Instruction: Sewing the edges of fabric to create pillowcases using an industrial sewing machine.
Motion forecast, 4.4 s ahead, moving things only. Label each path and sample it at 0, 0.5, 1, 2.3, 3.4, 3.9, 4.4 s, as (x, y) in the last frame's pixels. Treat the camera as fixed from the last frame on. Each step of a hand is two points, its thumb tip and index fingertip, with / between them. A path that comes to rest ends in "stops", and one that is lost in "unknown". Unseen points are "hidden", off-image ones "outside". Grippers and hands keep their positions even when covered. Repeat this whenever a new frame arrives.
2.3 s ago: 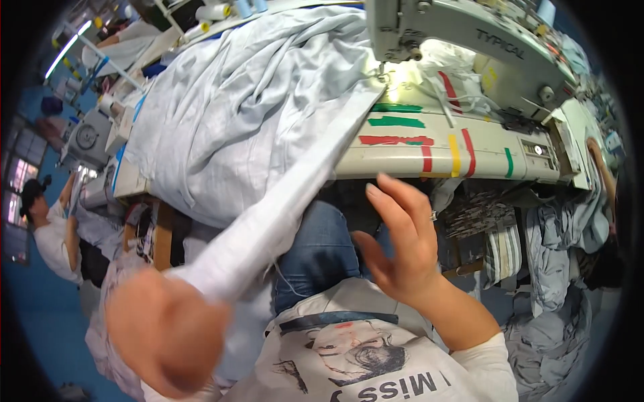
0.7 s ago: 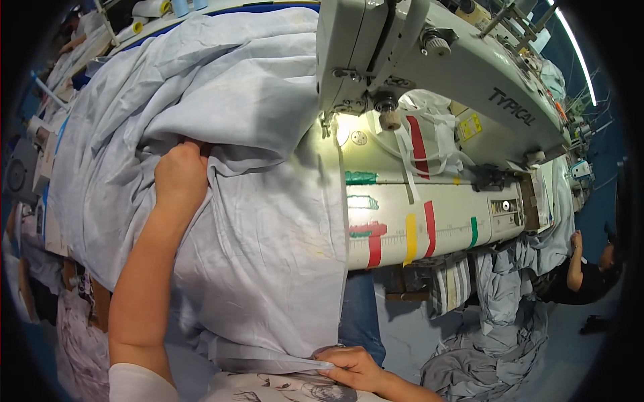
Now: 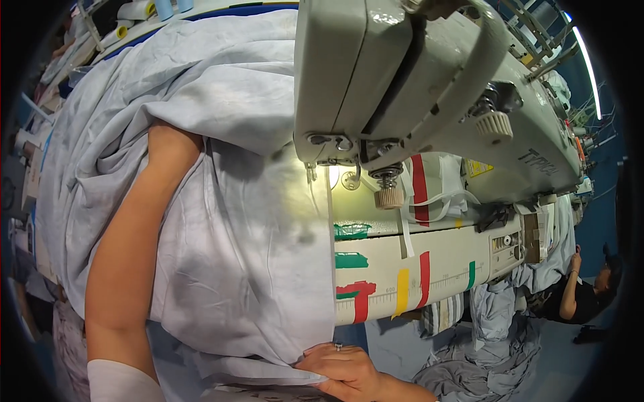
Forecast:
large pale gray fabric: (211, 191) (218, 170) (197, 212) (152, 272) outside (168, 277) (190, 227)
left hand: (191, 119)/(191, 104) (218, 80)/(207, 60) (195, 232)/(185, 198) (215, 352)/(209, 342) outside outside (170, 220)/(155, 220)
right hand: (311, 380)/(301, 367) (306, 337)/(293, 321) (303, 329)/(294, 318) (304, 300)/(297, 292) unknown

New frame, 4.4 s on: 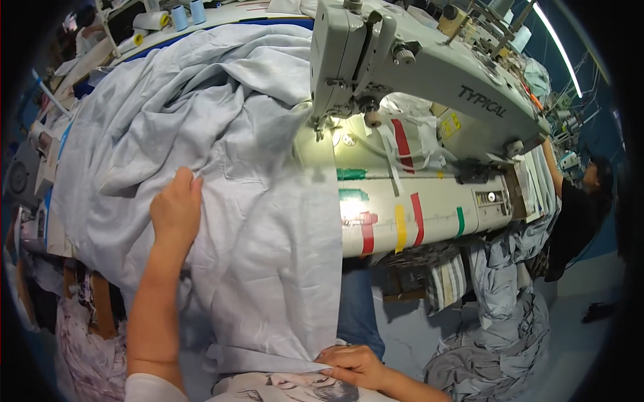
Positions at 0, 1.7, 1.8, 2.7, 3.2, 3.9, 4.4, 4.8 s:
large pale gray fabric: (221, 181) (231, 127) (243, 123) (214, 208) (209, 235) (234, 290) (224, 281) (219, 293)
left hand: (199, 184)/(186, 184) (225, 44)/(220, 45) (229, 55)/(221, 52) (274, 331)/(265, 311) (234, 341)/(234, 331) outside outside outside/(288, 376)
right hand: (325, 370)/(320, 366) (313, 197)/(310, 193) (317, 196)/(314, 192) (298, 307)/(308, 283) (286, 343)/(283, 337) outside/(313, 401) (333, 398)/(316, 391) (345, 399)/(330, 399)

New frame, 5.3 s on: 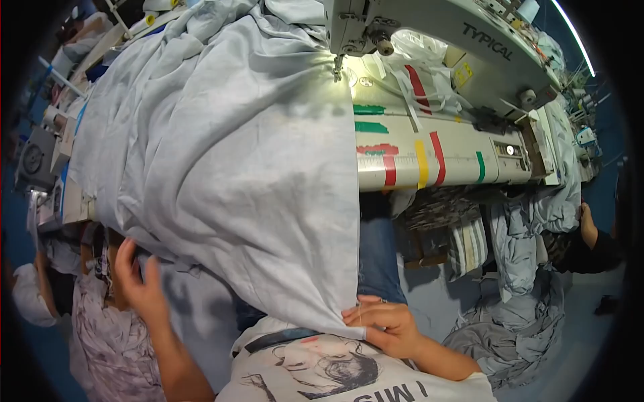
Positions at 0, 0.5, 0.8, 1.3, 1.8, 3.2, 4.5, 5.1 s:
large pale gray fabric: (231, 151) (257, 96) (262, 78) (262, 69) (241, 85) (259, 28) (255, 37) (262, 30)
thin white ribbon strip: hidden hidden hidden hidden hidden (404, 95) (428, 135) (363, 93)
left hand: (154, 257)/(131, 240) (221, 110)/(222, 95) (235, 79)/(237, 66) (260, 40)/(266, 33) (276, 25)/(279, 18) (326, 149)/(340, 125) (402, 162)/(421, 139) (328, 98)/(322, 98)
right hand: (358, 327)/(350, 325) (372, 298)/(359, 292) (378, 269)/(361, 259) (373, 210)/(363, 196) (358, 161)/(344, 142) (391, 131)/(393, 121) (428, 166)/(430, 156) (405, 104)/(405, 104)

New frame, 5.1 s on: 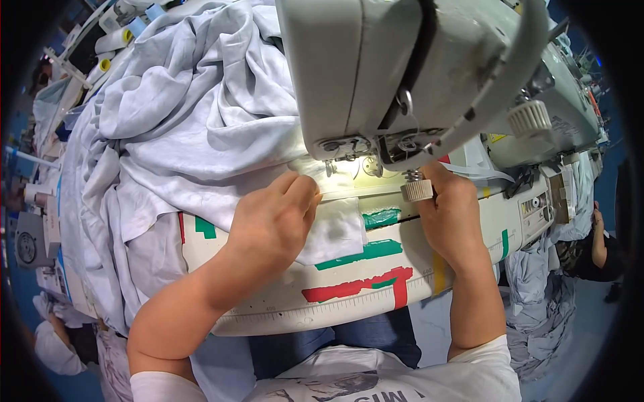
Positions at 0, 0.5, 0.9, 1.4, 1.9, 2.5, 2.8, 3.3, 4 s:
large pale gray fabric: (186, 141) (191, 134) (196, 143) (201, 123) (188, 110) (181, 100) (189, 103) stops
left hand: (314, 198)/(306, 201) (322, 217)/(331, 201) (323, 234)/(338, 214) (330, 248)/(341, 213) (323, 233)/(330, 194) (313, 223)/(317, 197) (310, 233)/(330, 189) (312, 258)/(339, 205) (301, 250)/(330, 190)
right hand: (419, 184)/(419, 184) (435, 205)/(433, 185) (393, 242)/(405, 205) (393, 241)/(414, 197) (382, 216)/(391, 187) (386, 202)/(392, 195) (400, 179)/(397, 167) (409, 159)/(404, 152) (384, 209)/(382, 196)

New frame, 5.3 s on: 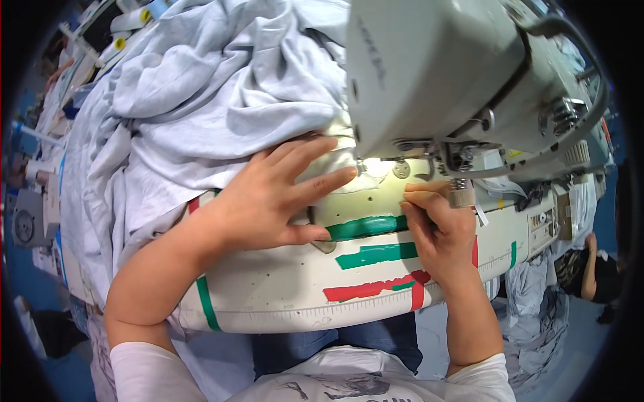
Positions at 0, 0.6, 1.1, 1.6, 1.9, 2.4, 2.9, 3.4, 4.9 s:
large pale gray fabric: (206, 111) (150, 166) (161, 141) (118, 205) (108, 273) (86, 323) (74, 330) (154, 278) (250, 179)
left hand: (317, 240)/(345, 182) (159, 249)/(146, 221) (109, 179)/(116, 167) (29, 198)/(37, 199) (39, 307)/(52, 320) (65, 359)/(70, 364) (71, 379)/(79, 374) outside (273, 135)/(285, 115)
right hand: (413, 206)/(412, 199) (385, 299)/(383, 296) (385, 326)/(384, 328) (361, 334)/(360, 338) (346, 342)/(343, 347) (180, 347)/(124, 352) (128, 351)/(113, 353) outside (371, 347)/(365, 343)

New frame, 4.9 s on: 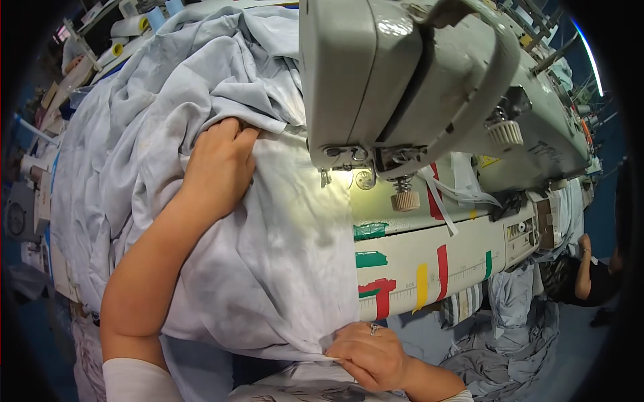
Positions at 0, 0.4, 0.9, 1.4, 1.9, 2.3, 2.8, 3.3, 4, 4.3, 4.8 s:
large pale gray fabric: (221, 191) (205, 211) (172, 280) (150, 289) (141, 239) (123, 255) (110, 315) (103, 321) (97, 370) (114, 396) (177, 352)
left hand: (247, 150)/(259, 131) (231, 132)/(231, 108) (263, 349)/(246, 341) (173, 352)/(174, 344) (149, 280)/(130, 267) (113, 312)/(100, 294) (117, 393)/(112, 389) outside outside outside (180, 394)/(178, 382)
right hand: (340, 356)/(333, 351) (338, 317)/(333, 313) (352, 290)/(347, 283) (384, 223)/(370, 214) (346, 204)/(343, 204) (342, 213)/(341, 214) (313, 253)/(311, 256) (314, 269)/(316, 269) (243, 362)/(210, 360) outside outside

